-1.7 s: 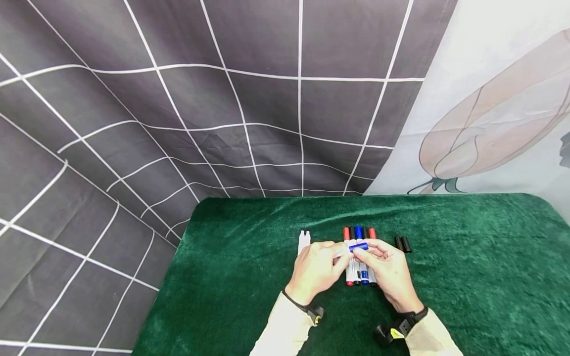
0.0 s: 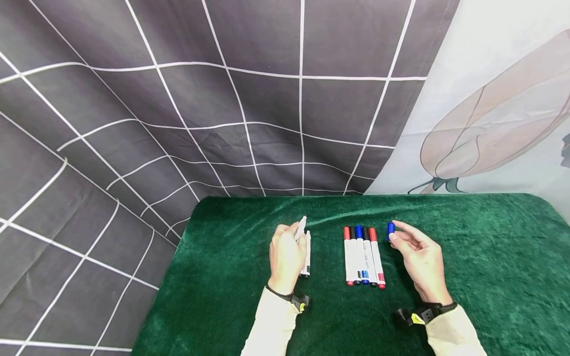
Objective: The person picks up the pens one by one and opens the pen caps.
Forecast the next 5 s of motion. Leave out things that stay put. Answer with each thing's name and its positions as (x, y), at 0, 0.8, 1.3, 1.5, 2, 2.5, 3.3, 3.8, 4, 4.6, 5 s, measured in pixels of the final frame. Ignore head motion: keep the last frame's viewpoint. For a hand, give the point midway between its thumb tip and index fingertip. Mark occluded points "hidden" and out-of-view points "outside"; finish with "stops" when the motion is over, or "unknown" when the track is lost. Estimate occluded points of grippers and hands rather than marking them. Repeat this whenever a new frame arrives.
white marker with blue end: (298, 232) (294, 238) (294, 238) (295, 238) (296, 239) (297, 239) (299, 240) (300, 240) (294, 250) stops
blue marker cap: (391, 230) (413, 233) (413, 237) (414, 238) stops
left hand: (304, 229) (298, 239) (298, 247) (298, 247) (298, 248) (298, 247) (298, 248) (297, 246) (300, 240) (339, 250) (348, 259)
right hand: (398, 229) (420, 234) (421, 241) (423, 242) (424, 244) (422, 245) (423, 244) (423, 243) (424, 242) (413, 237) (398, 238)

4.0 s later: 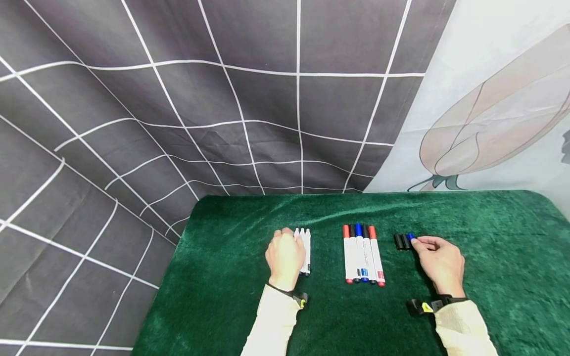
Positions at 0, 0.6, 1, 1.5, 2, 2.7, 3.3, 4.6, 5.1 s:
red marker cap: (346, 230) (346, 230) (346, 230) (344, 231) (345, 230) (364, 242) (363, 248) (358, 254) (359, 254)
left hand: (299, 238) (338, 248) (347, 257) (347, 261) (339, 263) (337, 255) (342, 250) (359, 255) (354, 262)
right hand: (423, 240) (412, 235) (398, 236) (390, 240) (386, 240) (375, 234) (369, 246) (364, 256) (364, 254)

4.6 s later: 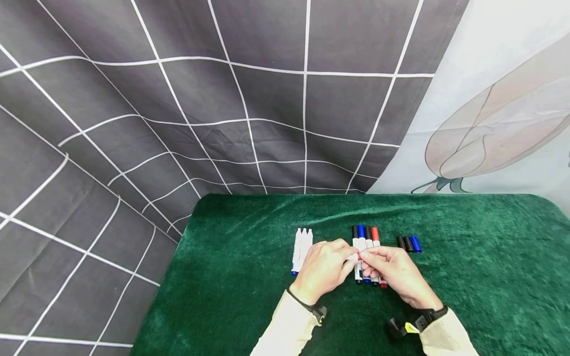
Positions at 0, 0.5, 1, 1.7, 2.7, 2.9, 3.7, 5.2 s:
white marker with red end: (350, 256) (350, 257) (348, 258) (344, 260) (342, 260) (342, 260) (341, 260) (333, 248)
red marker cap: (362, 255) (362, 256) (359, 256) (360, 256) (361, 255) (361, 255) (360, 256) (380, 235)
left hand: (362, 257) (357, 263) (356, 265) (356, 266) (355, 266) (355, 267) (351, 268) (348, 251)
right hand: (367, 258) (368, 256) (365, 256) (362, 257) (363, 258) (363, 258) (363, 260) (386, 229)

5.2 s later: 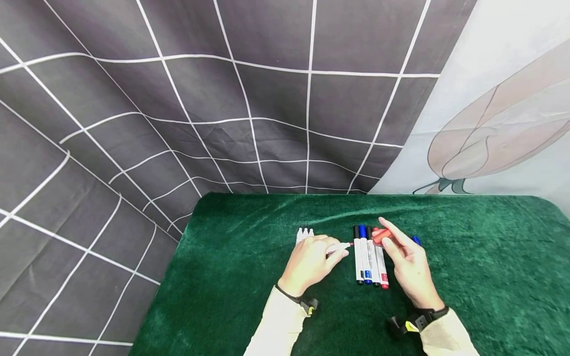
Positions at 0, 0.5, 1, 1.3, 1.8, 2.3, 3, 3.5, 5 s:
white marker with red end: (335, 248) (330, 235) (317, 229) (308, 229) (298, 232) (294, 237) (292, 238) (293, 238) hidden
red marker cap: (382, 235) (390, 232) (396, 228) (404, 227) (419, 232) (424, 237) (423, 241) (422, 241) hidden
left hand: (350, 251) (336, 237) (323, 229) (311, 228) (302, 233) (297, 240) (294, 241) (296, 243) (329, 235)
right hand: (388, 229) (397, 231) (404, 231) (412, 230) (426, 236) (432, 242) (432, 244) (432, 245) (423, 237)

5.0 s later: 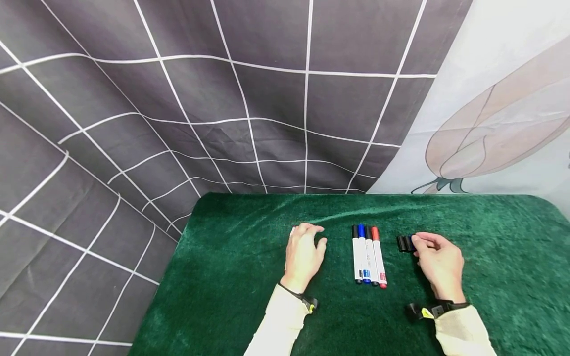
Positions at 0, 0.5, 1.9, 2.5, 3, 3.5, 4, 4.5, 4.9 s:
white marker with black cap: (356, 254) (356, 254) (342, 251) (345, 249) (348, 254) (349, 254) stops
left hand: (328, 235) (358, 257) (341, 265) (335, 260) (335, 261) (345, 253) (360, 256) (358, 260) (357, 263)
right hand: (421, 236) (403, 238) (394, 239) (383, 241) (373, 243) (371, 251) (368, 254) stops

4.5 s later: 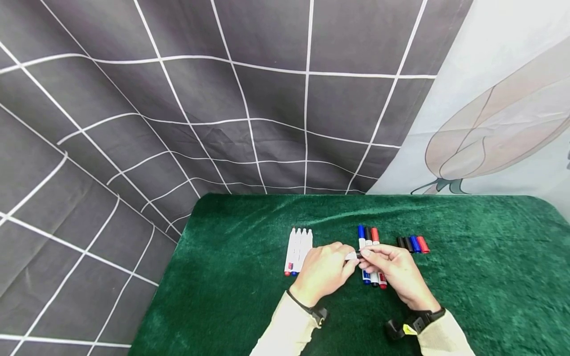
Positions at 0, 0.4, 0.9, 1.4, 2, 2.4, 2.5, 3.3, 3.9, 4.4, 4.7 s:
left hand: (359, 260) (357, 264) (354, 267) (353, 267) (353, 268) (354, 269) (354, 269) (356, 269) stops

